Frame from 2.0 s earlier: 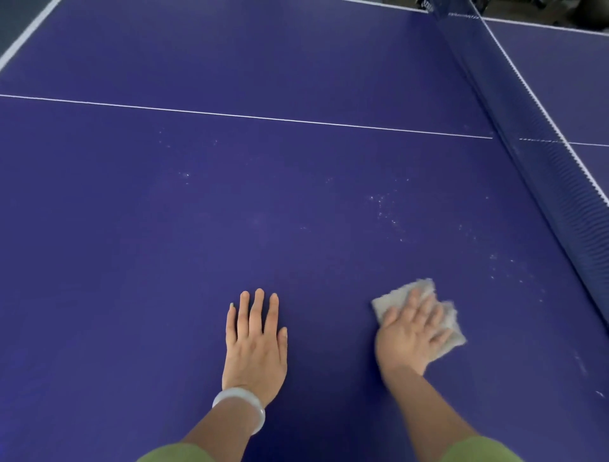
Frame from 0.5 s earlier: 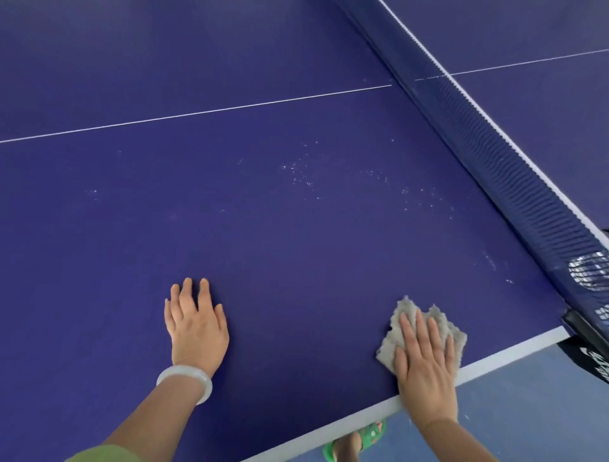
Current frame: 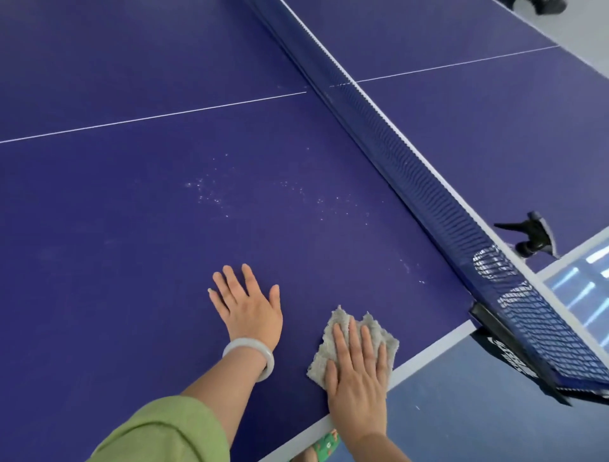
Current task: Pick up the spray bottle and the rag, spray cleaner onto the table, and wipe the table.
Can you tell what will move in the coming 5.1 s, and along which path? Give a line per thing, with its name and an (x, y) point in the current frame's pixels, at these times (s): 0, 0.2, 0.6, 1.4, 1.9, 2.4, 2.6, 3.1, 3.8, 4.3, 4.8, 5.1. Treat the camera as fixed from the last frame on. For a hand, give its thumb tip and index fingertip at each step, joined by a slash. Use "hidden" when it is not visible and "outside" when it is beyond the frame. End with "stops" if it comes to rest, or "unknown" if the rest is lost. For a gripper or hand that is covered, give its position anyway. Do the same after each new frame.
grey cleaning rag: (353, 351) (400, 328) (415, 311) (420, 261) (409, 271) (343, 221) (352, 243) (316, 228) (346, 237) (282, 273) (269, 267) (314, 224)
left hand: (273, 290)/(243, 270) (272, 290)/(241, 273) (269, 294)/(239, 276) (272, 288)/(240, 276) (272, 289)/(240, 276) (271, 289)/(240, 277) (272, 288)/(241, 277) (271, 287)/(241, 277) (264, 291)/(245, 277) (198, 284)/(170, 272) (196, 284)/(170, 273) (195, 285)/(168, 277)
right hand: (334, 360)/(341, 329) (381, 330)/(391, 305) (400, 321)/(400, 292) (406, 269)/(408, 244) (399, 283)/(392, 256) (333, 224)/(331, 202) (343, 254)/(333, 230) (306, 235)/(297, 213) (336, 241)/(338, 218) (266, 282)/(271, 258) (253, 272)/(261, 253) (303, 229)/(304, 211)

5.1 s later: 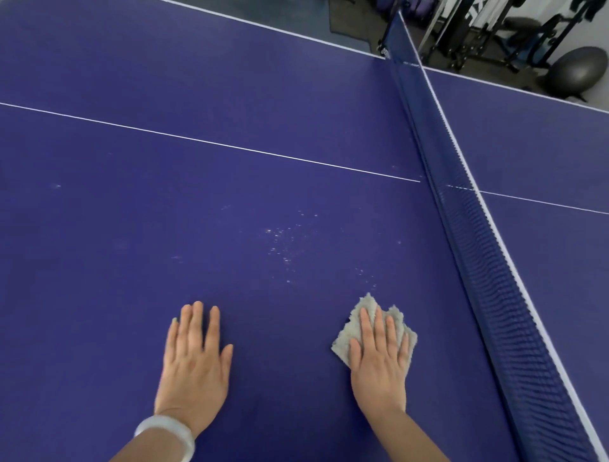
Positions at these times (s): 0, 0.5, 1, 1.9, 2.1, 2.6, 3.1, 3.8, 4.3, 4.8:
grey cleaning rag: (375, 336) (470, 375) (398, 267) (420, 210) (414, 189) (379, 202) (334, 233) (346, 258) (377, 291) (361, 282)
left hand: (225, 346)/(206, 319) (302, 304)/(269, 290) (301, 304)/(268, 289) (299, 303)/(267, 288) (299, 303)/(267, 288) (300, 303)/(267, 290) (300, 303)/(267, 289) (301, 301)/(268, 288) (301, 302)/(269, 290) (229, 314)/(209, 289)
right hand: (361, 338)/(369, 314) (457, 374)/(461, 347) (390, 270)/(383, 245) (411, 211)/(418, 197) (401, 187)/(409, 175) (375, 203)/(367, 189) (322, 240)/(318, 216) (334, 265)/(333, 240) (363, 291)/(372, 271) (345, 284)/(353, 261)

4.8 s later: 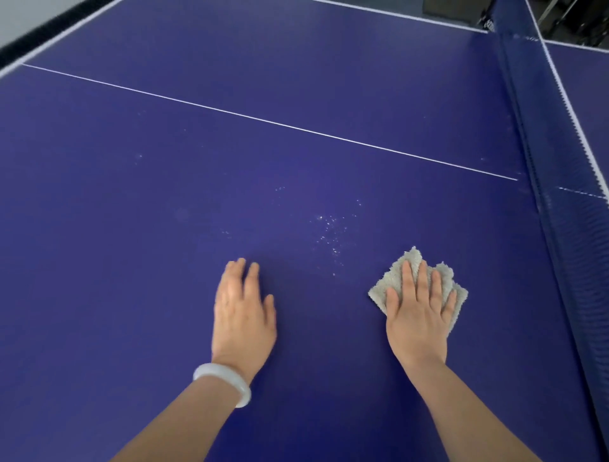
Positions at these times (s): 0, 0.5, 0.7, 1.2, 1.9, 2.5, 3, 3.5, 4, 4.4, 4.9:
grey cleaning rag: (419, 290) (344, 286) (398, 267) (393, 224) (355, 171) (330, 151) (323, 187) (300, 272) (305, 268) (158, 218) (187, 279)
left hand: (266, 297)/(249, 268) (192, 269)/(161, 257) (193, 268)/(163, 256) (194, 265)/(164, 256) (194, 266)/(163, 256) (194, 266)/(163, 256) (195, 268)/(166, 260) (194, 269)/(170, 257) (84, 291)/(76, 266) stops
right hand: (399, 289)/(413, 263) (321, 289)/(338, 265) (371, 257)/(402, 240) (370, 216)/(397, 199) (337, 167)/(350, 151) (310, 149)/(324, 135) (312, 191)/(315, 169) (276, 269)/(303, 254) (287, 252)/(314, 238) (136, 225)/(149, 201) (161, 287)/(186, 257)

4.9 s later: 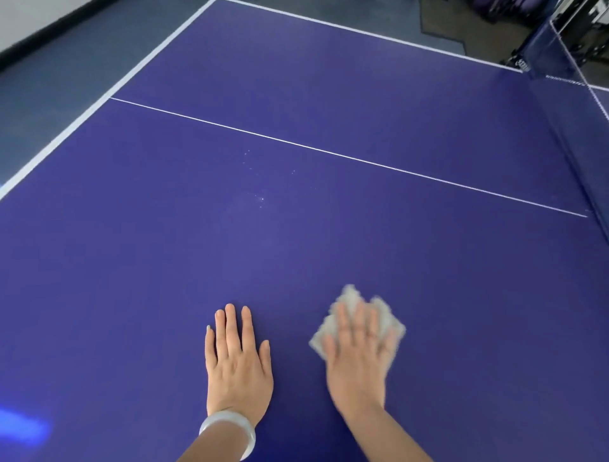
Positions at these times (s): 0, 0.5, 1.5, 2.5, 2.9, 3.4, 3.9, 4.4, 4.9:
grey cleaning rag: (358, 328) (440, 375) (460, 447) outside outside outside outside outside outside
left hand: (261, 344)/(240, 316) (259, 345)/(239, 317) (258, 449)/(231, 396) outside outside outside outside outside outside
right hand: (336, 336)/(346, 304) (418, 370)/(434, 345) (434, 456)/(441, 412) outside outside outside outside outside outside

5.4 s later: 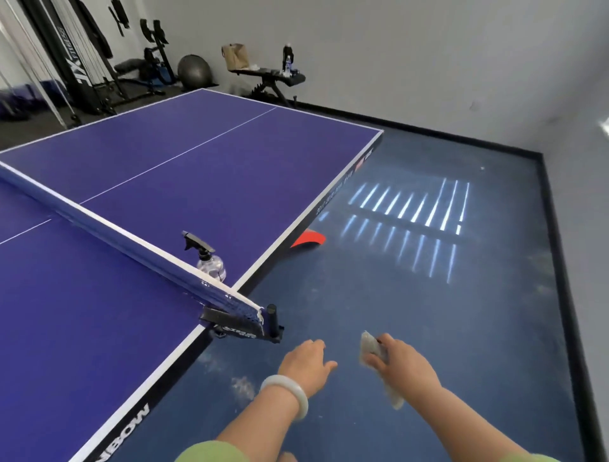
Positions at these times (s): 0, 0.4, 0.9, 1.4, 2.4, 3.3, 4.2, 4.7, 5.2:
grey cleaning rag: (378, 364) (366, 282) (323, 237) (286, 224) (272, 208) (469, 183) (597, 204) outside outside
clear spray bottle with black trigger: (207, 261) (207, 261) (207, 261) (207, 261) (231, 231) (424, 178) (544, 173) outside outside
left hand: (333, 360)/(321, 347) (332, 286)/(321, 285) (293, 256)/(283, 259) (264, 255)/(247, 264) (236, 220)/(238, 220) (432, 179)/(427, 178) (553, 174)/(545, 174) outside outside
right hand: (369, 353)/(379, 353) (359, 279)/(368, 277) (319, 235)/(324, 234) (280, 221)/(280, 219) (265, 203)/(268, 203) (467, 178)/(470, 181) (600, 198)/(602, 205) outside outside

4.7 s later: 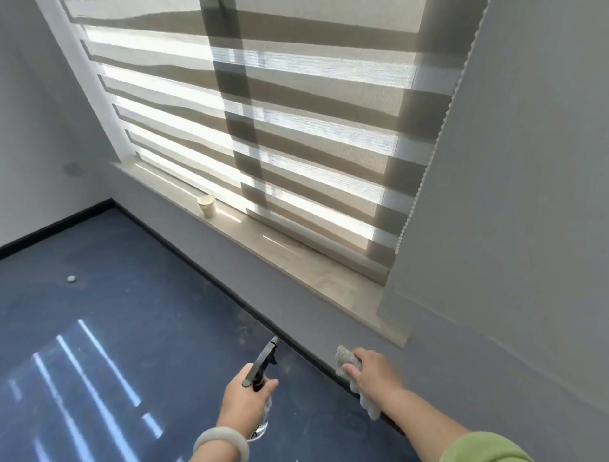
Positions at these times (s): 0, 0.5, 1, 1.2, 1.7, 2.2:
grey cleaning rag: (353, 375) (347, 297) (350, 292) (354, 294) stops
clear spray bottle with black trigger: (258, 387) (292, 288) (302, 268) (307, 269) (328, 258) (330, 264)
left hand: (273, 386)/(264, 389) (302, 292)/(299, 286) (311, 270)/(306, 270) (314, 272)/(311, 272) (335, 266)/(332, 256) (336, 266)/(335, 261)
right hand: (345, 364)/(351, 368) (343, 289)/(347, 295) (342, 296)/(348, 289) (351, 297)/(357, 286) stops

